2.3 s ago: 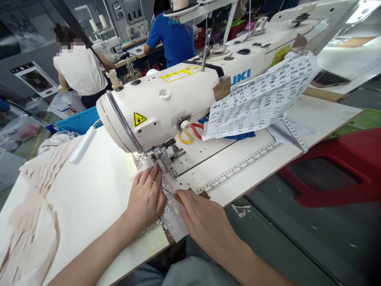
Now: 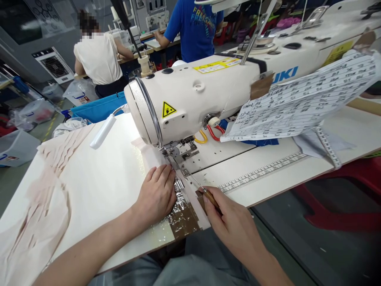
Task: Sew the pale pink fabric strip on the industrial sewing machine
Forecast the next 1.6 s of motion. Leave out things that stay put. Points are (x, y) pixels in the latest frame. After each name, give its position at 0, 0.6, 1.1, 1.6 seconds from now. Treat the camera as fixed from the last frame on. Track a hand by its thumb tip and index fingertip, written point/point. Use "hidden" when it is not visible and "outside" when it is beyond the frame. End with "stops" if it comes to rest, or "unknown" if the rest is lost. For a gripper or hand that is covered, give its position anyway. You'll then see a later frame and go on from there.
pale pink fabric strip: (182, 184) (155, 160) (146, 149) (144, 146)
wooden-handled awl: (205, 192) (193, 189) (171, 180) (170, 182)
left hand: (174, 187)/(175, 171) (170, 178)/(171, 163) (166, 174)/(169, 162) (162, 170)/(165, 159)
right hand: (208, 197)/(201, 194) (196, 194)/(187, 185) (177, 185)/(171, 181) (179, 191)/(171, 184)

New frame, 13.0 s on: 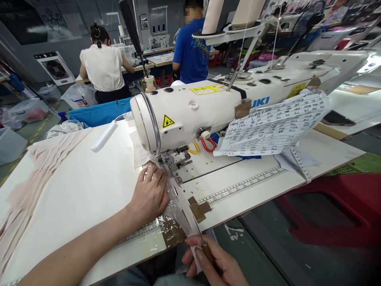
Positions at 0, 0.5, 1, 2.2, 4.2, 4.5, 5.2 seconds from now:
pale pink fabric strip: (182, 213) (180, 215) (163, 188) (169, 197) (185, 212) (190, 215) (190, 219)
wooden-handled awl: hidden (224, 275) hidden hidden hidden hidden (210, 226)
left hand: (166, 188)/(168, 174) (161, 179)/(165, 171) (153, 172)/(159, 169) (158, 168)/(156, 169) (159, 181)/(166, 170) stops

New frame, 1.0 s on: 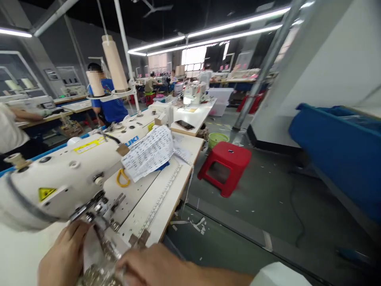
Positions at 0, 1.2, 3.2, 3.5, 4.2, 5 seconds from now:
pale pink fabric strip: (96, 250) (105, 256) (126, 258) (130, 259) (129, 263) (116, 263)
wooden-handled awl: hidden hidden hidden hidden (146, 254) (124, 244)
left hand: (84, 236)/(93, 226) (84, 228)/(84, 231) (90, 245)/(97, 224) (86, 247)/(97, 225) (87, 245)/(96, 224) (82, 240)/(94, 224)
right hand: (128, 271)/(124, 261) (110, 236)/(105, 232) unknown

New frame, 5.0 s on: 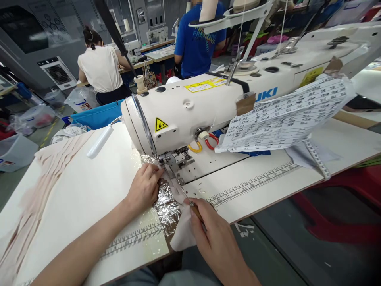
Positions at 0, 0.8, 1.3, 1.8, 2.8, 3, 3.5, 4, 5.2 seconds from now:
pale pink fabric strip: (183, 214) (178, 213) (169, 213) (170, 199) (166, 198) (165, 196) (164, 195) (164, 192) (165, 191)
wooden-handled awl: (193, 207) (184, 193) hidden hidden hidden hidden hidden hidden hidden
left hand: (156, 177)/(166, 171) (157, 180)/(167, 175) (159, 181)/(165, 172) (159, 174)/(162, 171) (158, 167)/(161, 169) (158, 168)/(161, 169) (159, 168)/(160, 169) (158, 169)/(158, 169) (161, 168)/(161, 168)
right hand: (195, 210)/(183, 201) (186, 198)/(176, 190) (181, 203)/(172, 194) (160, 221)/(157, 216) (179, 188)/(174, 181) (179, 188)/(174, 181) (178, 188)/(173, 177) (178, 190)/(173, 180) (179, 191)/(174, 179)

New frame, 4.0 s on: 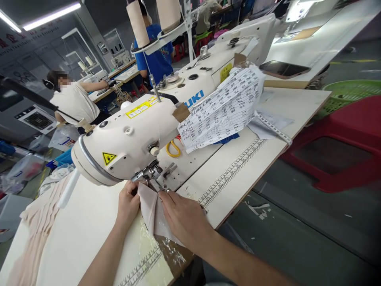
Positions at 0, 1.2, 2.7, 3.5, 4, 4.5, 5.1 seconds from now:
pale pink fabric strip: (154, 211) (153, 210) (153, 210) (173, 236) (171, 239) (171, 237) (171, 236)
wooden-handled awl: hidden hidden hidden (192, 240) (188, 237) (180, 228) (173, 221)
left hand: (143, 189)/(144, 189) (145, 187)/(146, 186) (144, 188)/(145, 185) (146, 201)/(153, 189) (149, 205)/(152, 189) (154, 211)/(154, 191) (158, 216)/(157, 194)
right hand: (166, 204)/(160, 196) (168, 205)/(160, 194) (169, 203)/(161, 196) (205, 245)/(190, 243) (199, 240)/(185, 229) (189, 231)/(178, 223) (183, 223)/(171, 217)

